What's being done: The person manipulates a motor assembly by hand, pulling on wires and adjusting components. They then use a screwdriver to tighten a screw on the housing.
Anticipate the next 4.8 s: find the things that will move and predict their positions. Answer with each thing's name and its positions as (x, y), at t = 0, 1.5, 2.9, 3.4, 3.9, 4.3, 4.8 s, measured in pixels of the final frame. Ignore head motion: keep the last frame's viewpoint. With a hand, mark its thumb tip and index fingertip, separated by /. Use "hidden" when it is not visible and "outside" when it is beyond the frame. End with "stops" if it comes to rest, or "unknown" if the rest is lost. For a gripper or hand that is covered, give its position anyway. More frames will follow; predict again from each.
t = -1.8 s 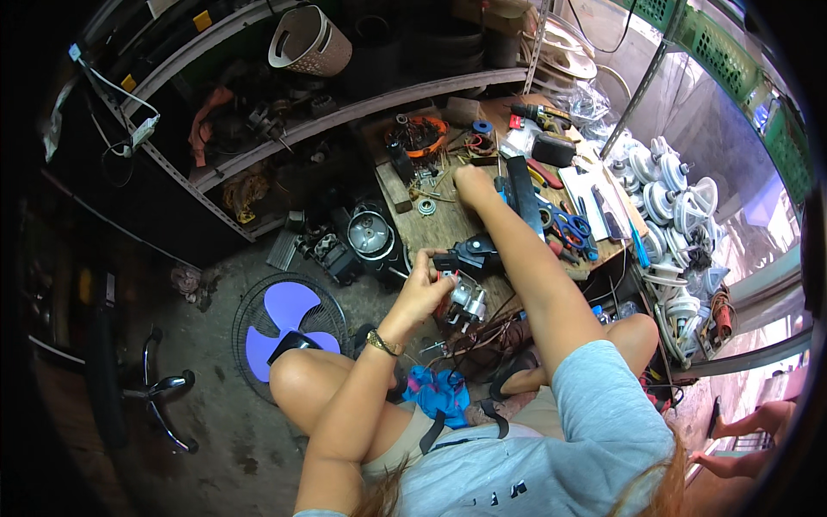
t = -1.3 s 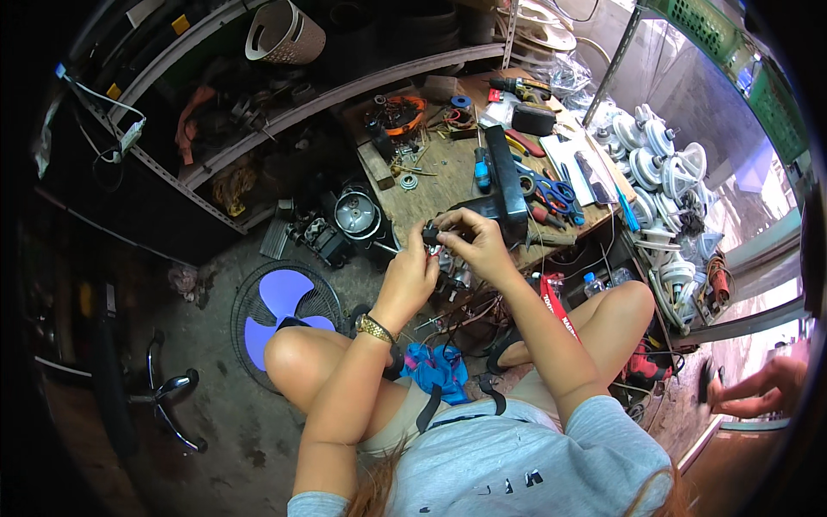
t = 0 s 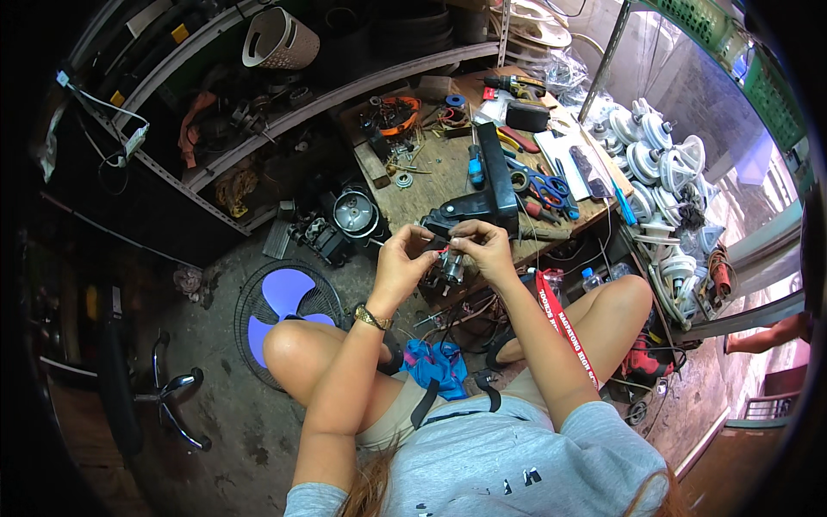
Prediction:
long screwdriver with blue and black handle: (561, 169) (561, 169) (561, 169) (561, 169) (561, 169) (562, 176) (609, 173)
left hand: (435, 254)/(430, 243) (453, 292)/(446, 255) (446, 285)/(462, 252) (436, 277)/(449, 254) stops
right hand: (453, 242)/(453, 235) (468, 267)/(460, 252) (458, 267)/(454, 257) (462, 255)/(461, 245) (566, 186)/(572, 178) (565, 206)/(569, 185) (593, 189)/(597, 173)

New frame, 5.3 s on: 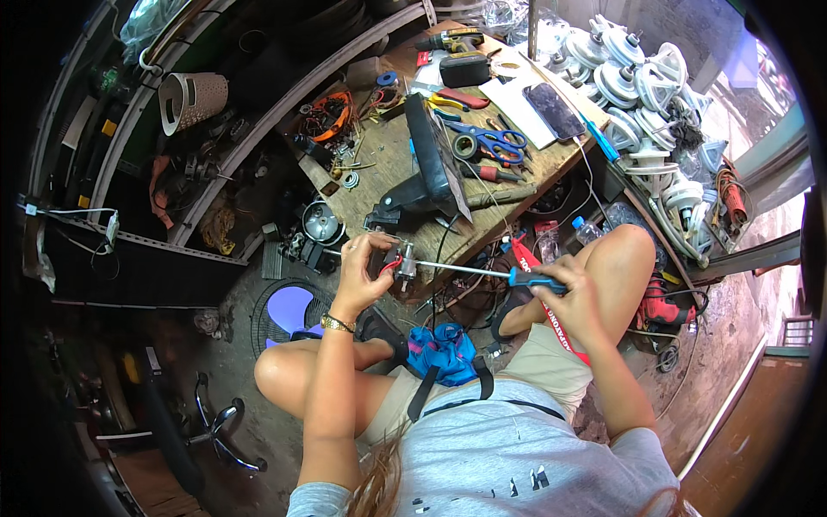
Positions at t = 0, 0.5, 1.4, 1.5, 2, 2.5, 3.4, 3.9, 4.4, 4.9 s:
long screwdriver with blue and black handle: (514, 277) (493, 278) (490, 279) (491, 279) (489, 281) (490, 268) (490, 270) (489, 272) (493, 269) (490, 264)
right hand: (538, 292)/(539, 268) (517, 294)/(518, 272) (514, 294)/(515, 274) (515, 293)/(517, 272) (511, 299)/(510, 276) (534, 276)/(543, 239) (534, 275)/(550, 240) (539, 274)/(548, 234) (546, 262)/(546, 242) (551, 252)/(547, 231)

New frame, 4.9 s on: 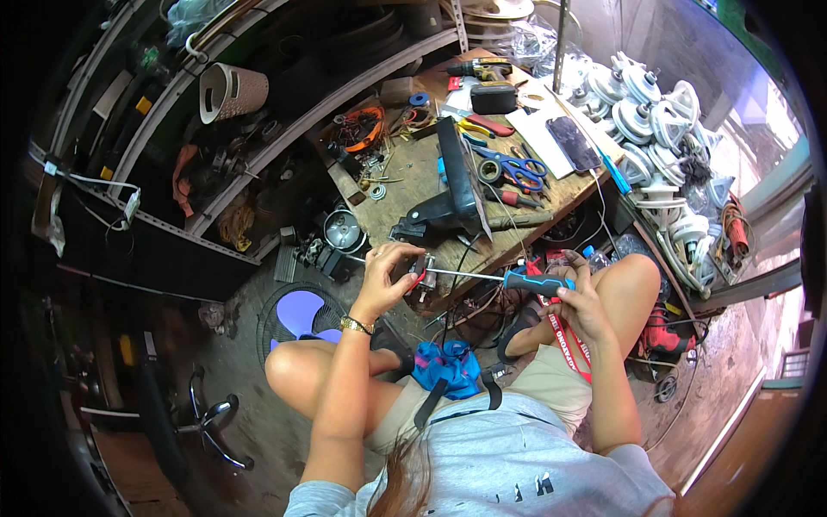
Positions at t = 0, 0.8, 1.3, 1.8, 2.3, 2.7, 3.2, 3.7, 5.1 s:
left hand: (417, 279)/(419, 254) (418, 276)/(425, 256) (411, 286)/(423, 265) (423, 281)/(424, 266) (409, 281)/(423, 261) (403, 282)/(422, 259) stops
right hand: (563, 274)/(560, 255) (560, 288)/(566, 264) (563, 285)/(571, 262) (558, 290)/(565, 276) (562, 282)/(564, 271) (564, 280)/(566, 264) (562, 277)/(570, 254) (556, 284)/(560, 254) (555, 278)/(554, 261)

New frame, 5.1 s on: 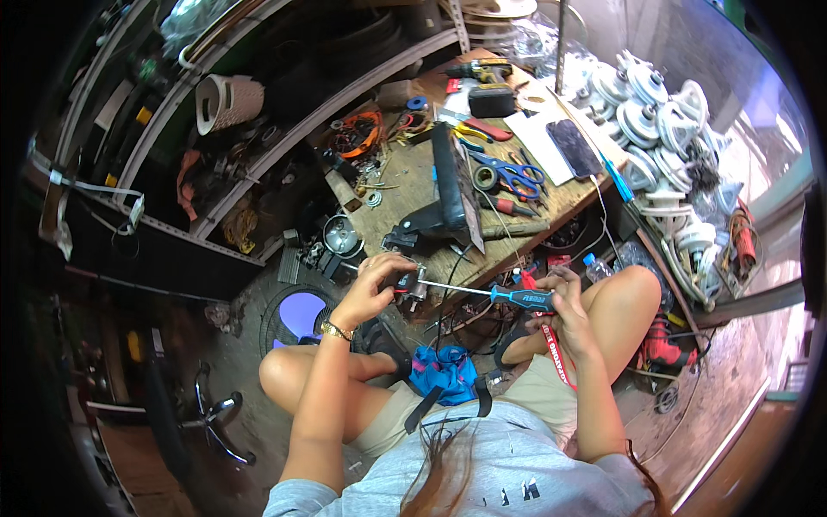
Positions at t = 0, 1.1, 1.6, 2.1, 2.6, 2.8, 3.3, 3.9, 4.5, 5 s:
silver fan motor on black stand: (402, 277) (398, 274) (400, 273) (401, 273) (403, 273) (401, 271) (399, 266) (401, 264) (409, 265) (380, 262)
long screwdriver with blue and black handle: (496, 295) (513, 290) (509, 295) (512, 298) (507, 298) (503, 297) (607, 230) (514, 156) (539, 151) (539, 151)
left hand: (392, 294)/(411, 269) (418, 281)/(425, 268) (416, 282)/(423, 268) (417, 281)/(422, 269) (417, 279)/(423, 268) (416, 279)/(422, 267) (418, 275)/(418, 252) (427, 279)/(420, 250) (384, 283)/(399, 279) (391, 284)/(359, 272)
right hand: (548, 291)/(549, 271) (557, 287)/(562, 267) (555, 295)/(558, 275) (557, 300)/(557, 288) (534, 307)/(534, 297) (524, 311)/(523, 293) (618, 251)/(611, 235) (518, 168)/(529, 151) (433, 247)/(402, 215) (418, 228)/(379, 201)

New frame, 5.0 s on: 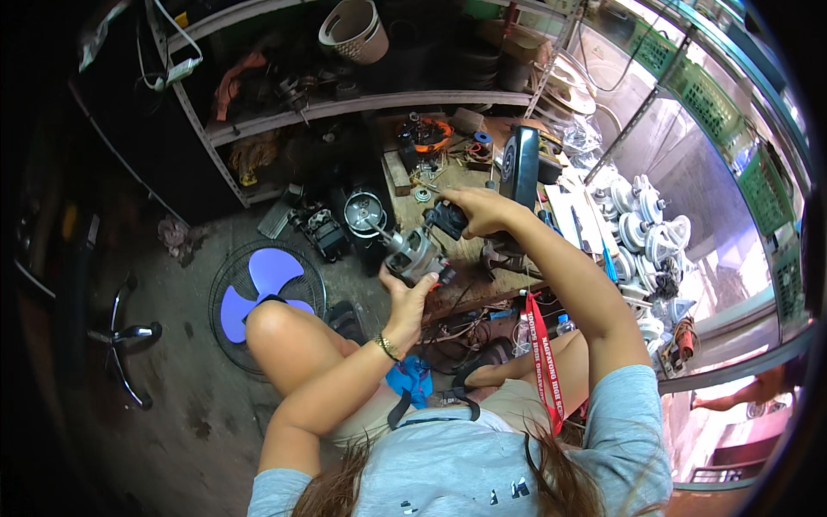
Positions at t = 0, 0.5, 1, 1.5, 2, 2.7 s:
silver fan motor on black stand: (421, 251) (412, 128) (432, 149) (425, 142) (444, 151) (439, 147)
left hand: (432, 272)/(392, 252) (383, 171)/(321, 110) (442, 206)/(427, 188) (438, 201)/(423, 174) (440, 215)/(425, 188) (440, 210)/(424, 185)
right hand: (468, 237)/(442, 199) (415, 202)/(448, 157) (440, 222)/(452, 183) (527, 155)/(545, 114) (519, 143)/(522, 142) (528, 151)/(532, 138)

